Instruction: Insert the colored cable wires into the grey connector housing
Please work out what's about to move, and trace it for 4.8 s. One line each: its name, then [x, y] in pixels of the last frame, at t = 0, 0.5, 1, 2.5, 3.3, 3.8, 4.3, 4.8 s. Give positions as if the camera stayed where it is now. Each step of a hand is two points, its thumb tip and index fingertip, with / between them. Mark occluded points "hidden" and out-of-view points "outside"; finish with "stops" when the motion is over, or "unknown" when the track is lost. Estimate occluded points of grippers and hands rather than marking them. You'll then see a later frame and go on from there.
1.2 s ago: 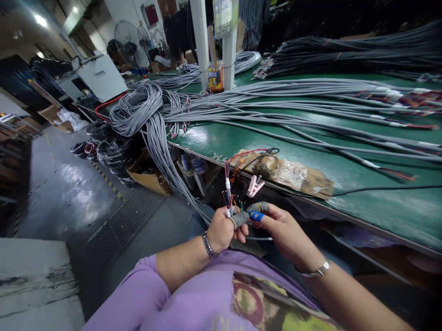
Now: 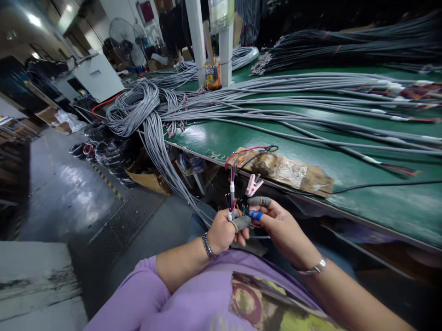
grey cable with colored wire ends: [232, 210] [234, 209] [228, 208] [226, 207] [228, 194] [223, 202] [224, 207] [228, 210]
left hand: [253, 216]/[247, 228] [255, 216]/[247, 229] [248, 212]/[242, 222] [247, 212]/[242, 221] [250, 196]/[243, 203] [243, 202]/[236, 212] [240, 204]/[237, 217] [247, 213]/[242, 225]
right hand: [249, 210]/[251, 205] [254, 208]/[255, 203] [251, 209]/[252, 203] [263, 194]/[257, 197] [260, 174]/[250, 183] [267, 183]/[255, 195] [246, 213]/[247, 213] [247, 210]/[248, 215]

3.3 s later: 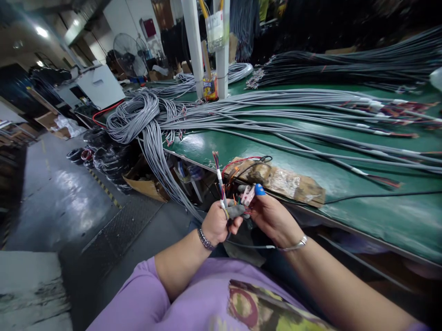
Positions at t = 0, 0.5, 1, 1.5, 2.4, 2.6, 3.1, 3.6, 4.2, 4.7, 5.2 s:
grey cable with colored wire ends: [224, 203] [219, 211] [220, 216] [224, 219] [221, 218] [221, 218] [226, 219] [221, 216] [226, 219] [219, 212] [223, 207]
left hand: [246, 206]/[239, 212] [239, 212]/[232, 221] [237, 213]/[234, 226] [243, 223]/[238, 234] [240, 219]/[235, 228] [239, 218]/[235, 228] [244, 222]/[238, 231] [238, 218]/[235, 227] [245, 223]/[239, 232] [240, 211]/[237, 220] [242, 204]/[240, 213]
right hand: [255, 184]/[246, 192] [262, 193]/[251, 204] [242, 222]/[243, 222] [243, 220]/[245, 224] [239, 217]/[244, 222] [241, 217]/[244, 222] [239, 217]/[243, 219] [241, 215]/[242, 217] [239, 218]/[243, 224] [260, 193]/[248, 203] unknown

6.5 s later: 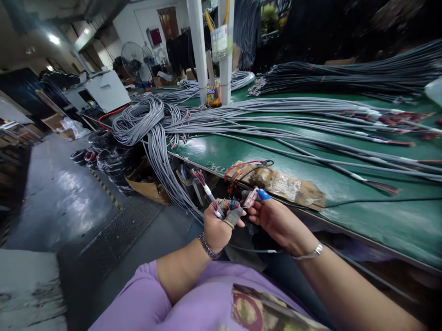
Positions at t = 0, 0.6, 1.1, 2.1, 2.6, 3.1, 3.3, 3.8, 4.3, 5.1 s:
grey cable with colored wire ends: [219, 208] [226, 207] [229, 209] [226, 221] [225, 213] [227, 210] [226, 211] [229, 212] [220, 213] [223, 218]
left hand: [242, 206]/[238, 207] [242, 207]/[239, 203] [247, 212]/[244, 208] [245, 232]/[247, 230] [247, 217]/[245, 212] [246, 213]/[246, 210] [246, 214]/[246, 211] [250, 215]/[249, 213] [238, 215]/[238, 216] [235, 215]/[240, 219]
right hand: [254, 191]/[250, 199] [254, 189]/[251, 193] [258, 189]/[250, 196] [247, 217]/[248, 225] [253, 190]/[247, 199] [260, 191]/[248, 205] [255, 192]/[247, 204] [258, 188]/[249, 200] [266, 197]/[258, 204] [267, 219]/[264, 218]

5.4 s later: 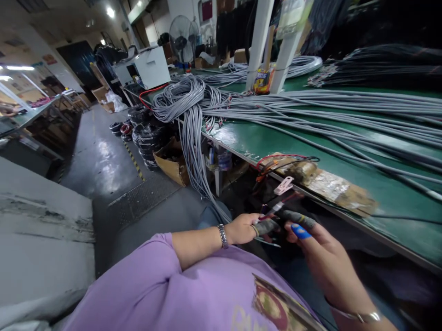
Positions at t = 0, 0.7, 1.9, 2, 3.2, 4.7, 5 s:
grey cable with colored wire ends: [267, 217] [261, 220] [239, 206] [235, 202] [248, 208] stops
left hand: [277, 227]/[281, 227] [266, 226]/[265, 234] [250, 204]/[262, 221] [250, 201]/[262, 212] [274, 217]/[260, 229] [271, 215]/[259, 225] [268, 211]/[260, 223]
right hand: [290, 226]/[287, 220] [269, 225]/[266, 231] unknown

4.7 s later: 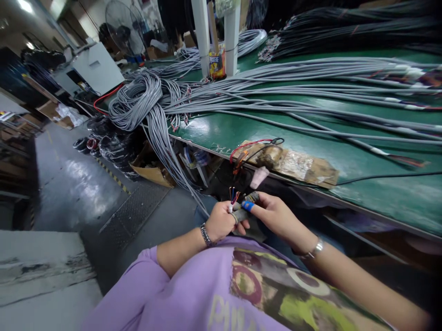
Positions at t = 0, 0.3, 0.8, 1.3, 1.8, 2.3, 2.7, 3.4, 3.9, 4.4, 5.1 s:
grey cable with colored wire ends: [231, 207] [230, 206] [228, 206] [229, 207] [228, 207] [225, 202] [230, 194] [237, 189] [235, 196] [235, 190] [233, 196]
left hand: [253, 210]/[246, 221] [250, 207]/[246, 218] [248, 207]/[242, 217] [251, 208]/[244, 220] [249, 207]/[243, 217] [246, 204]/[238, 215] [251, 199]/[245, 204] [257, 196]/[252, 202] [257, 201]/[249, 208] [257, 192]/[251, 200] [257, 197]/[249, 206]
right hand: [241, 203]/[245, 207] [245, 201]/[247, 206] [246, 200]/[249, 208] [264, 192]/[268, 199] [248, 207]/[251, 210] [261, 198]/[263, 206] [261, 172]/[254, 179] [266, 164]/[250, 173] [261, 173]/[253, 180] [264, 169]/[257, 180] [260, 171]/[252, 177]

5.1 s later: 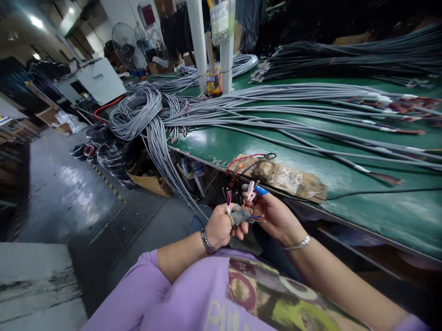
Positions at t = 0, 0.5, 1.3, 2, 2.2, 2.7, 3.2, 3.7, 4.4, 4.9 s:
left hand: [251, 210]/[245, 220] [255, 217]/[244, 228] [258, 225]/[245, 234] [247, 207]/[241, 216] [250, 203]/[242, 211] [250, 205]/[242, 213] [245, 207]/[239, 216] [246, 201]/[243, 210] [248, 207]/[242, 216] [248, 213]/[243, 223]
right hand: [255, 185]/[247, 190] [244, 212]/[244, 210] [248, 212]/[249, 212] [257, 186]/[252, 200] [262, 182]/[249, 196] [261, 179]/[247, 190] [256, 185]/[251, 191] [262, 186]/[250, 198] [264, 183]/[251, 191] [251, 207]/[248, 211]

